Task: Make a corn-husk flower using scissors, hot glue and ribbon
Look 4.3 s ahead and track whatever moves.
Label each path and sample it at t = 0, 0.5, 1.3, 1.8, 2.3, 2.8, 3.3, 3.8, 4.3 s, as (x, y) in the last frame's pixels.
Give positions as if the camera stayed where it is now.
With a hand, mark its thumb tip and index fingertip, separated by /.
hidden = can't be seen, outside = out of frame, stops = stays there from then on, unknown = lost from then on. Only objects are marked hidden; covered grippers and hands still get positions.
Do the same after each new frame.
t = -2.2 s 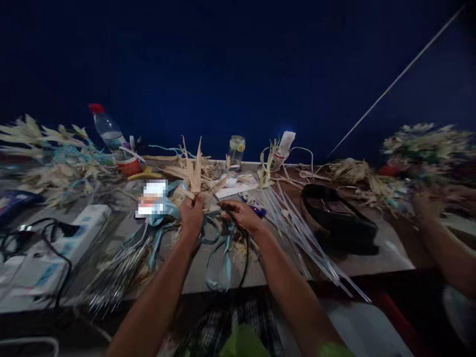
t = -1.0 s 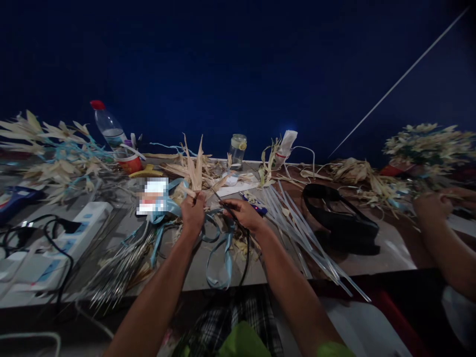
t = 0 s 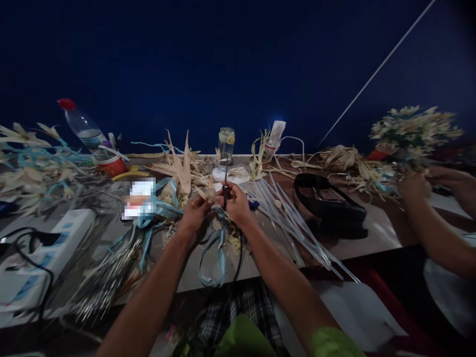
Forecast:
black-handled scissors: (225, 186) (227, 187) (236, 185) (245, 181) (242, 179) (244, 177) (238, 182) (236, 182) (218, 194)
small corn-husk piece: (207, 196) (208, 198) (184, 196) (197, 192) (204, 192) (212, 192) (219, 191) (212, 201) (190, 195)
left hand: (216, 201)/(214, 199) (215, 200)/(212, 202) (198, 191)/(197, 195) (209, 191)/(207, 193) unknown
right hand: (216, 198)/(222, 184) (219, 196)/(223, 185) (228, 188)/(235, 179) (237, 184)/(244, 175) (235, 186)/(242, 174) (237, 184)/(243, 175) (230, 189)/(233, 180) (232, 187)/(234, 181) (221, 202)/(216, 200)

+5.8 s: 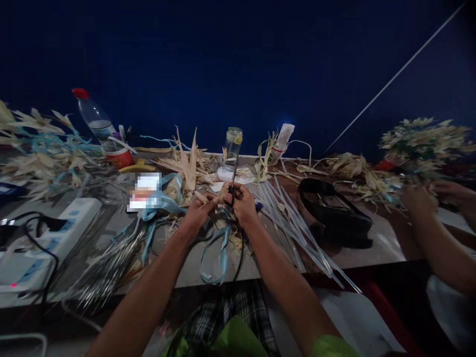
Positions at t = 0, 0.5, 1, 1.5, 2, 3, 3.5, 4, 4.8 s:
black-handled scissors: (233, 185) (228, 188) (230, 187) (212, 200) (208, 201) stops
small corn-husk piece: (210, 197) (211, 197) (205, 194) (192, 191) stops
left hand: (219, 199)/(216, 204) (219, 200)/(216, 204) (213, 195)/(207, 196) (198, 188)/(192, 190) stops
right hand: (223, 195)/(228, 185) (221, 199)/(225, 188) (223, 196)/(227, 187) (209, 211)/(209, 199) (206, 213)/(207, 203) stops

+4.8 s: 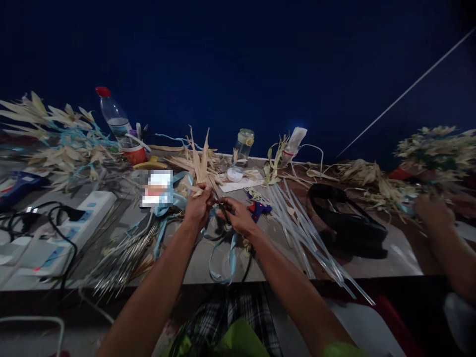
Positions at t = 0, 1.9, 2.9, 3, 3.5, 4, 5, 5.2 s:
black-handled scissors: (219, 200) hidden (244, 188) (243, 188) (240, 189) (245, 188) (243, 188) (240, 188)
small corn-husk piece: (205, 189) (206, 191) (222, 203) (222, 203) (222, 203) (217, 196) (216, 196) (212, 195)
left hand: (214, 187)/(207, 187) (218, 191)/(215, 193) (230, 205)/(231, 205) (230, 206)/(231, 205) (227, 202)/(228, 204) (228, 196)/(223, 202) (225, 193)/(220, 198) (221, 192)/(218, 196)

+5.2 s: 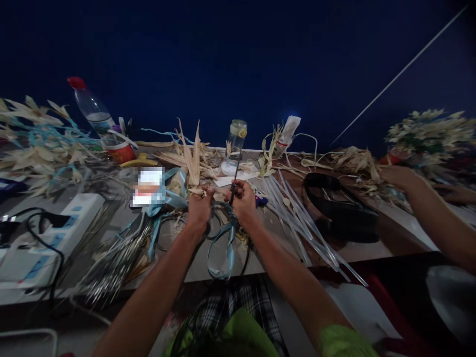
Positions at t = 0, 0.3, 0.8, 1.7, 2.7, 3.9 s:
black-handled scissors: (234, 182) (233, 183) (225, 189) (221, 198) (228, 188) (220, 192)
small corn-husk piece: (206, 191) (206, 193) (191, 186) (187, 186) (187, 186) (207, 185)
left hand: (215, 187)/(213, 192) (215, 187)/(211, 191) (204, 182)/(202, 187) (200, 181)/(199, 186) (198, 181)/(197, 183) (212, 186)/(206, 188)
right hand: (227, 192)/(234, 183) (225, 193)/(233, 184) (227, 198)/(223, 190) (224, 206)/(219, 200) (230, 199)/(224, 192) (215, 202)/(217, 191)

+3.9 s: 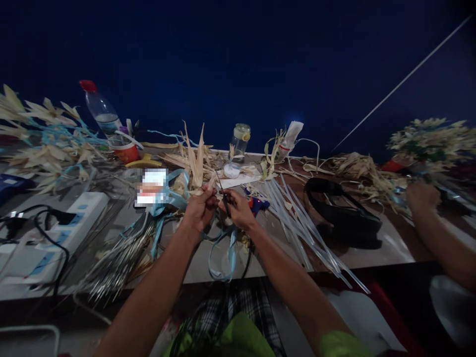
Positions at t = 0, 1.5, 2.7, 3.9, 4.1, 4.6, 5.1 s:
right hand: (218, 204)/(220, 193) (219, 202)/(221, 192) (230, 197)/(234, 184) (220, 205)/(222, 200) (220, 204)/(221, 201) (220, 208)/(219, 202) (221, 209)/(222, 207)

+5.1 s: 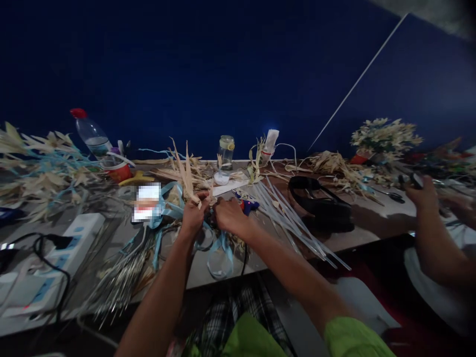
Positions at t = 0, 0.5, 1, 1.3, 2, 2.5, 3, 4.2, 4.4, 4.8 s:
small corn-husk piece: (199, 199) (209, 201) (221, 199) (219, 205) (226, 196) (228, 200) (230, 206) (223, 199) (223, 199) (222, 195)
left hand: (212, 198)/(208, 196) (221, 201)/(218, 200) (218, 204)/(214, 196) (219, 208)/(222, 200) (225, 206)/(226, 208) (223, 204)/(222, 205) (226, 212)/(224, 208) (221, 204)/(220, 207) stops
right hand: (215, 215)/(216, 213) (217, 198)/(215, 198) (226, 200)/(226, 201) (219, 205)/(219, 207) (226, 195)/(224, 195) (228, 192)/(229, 194) (229, 196)/(230, 198) (225, 194)/(226, 201) (226, 193)/(226, 200) (233, 184)/(229, 197)

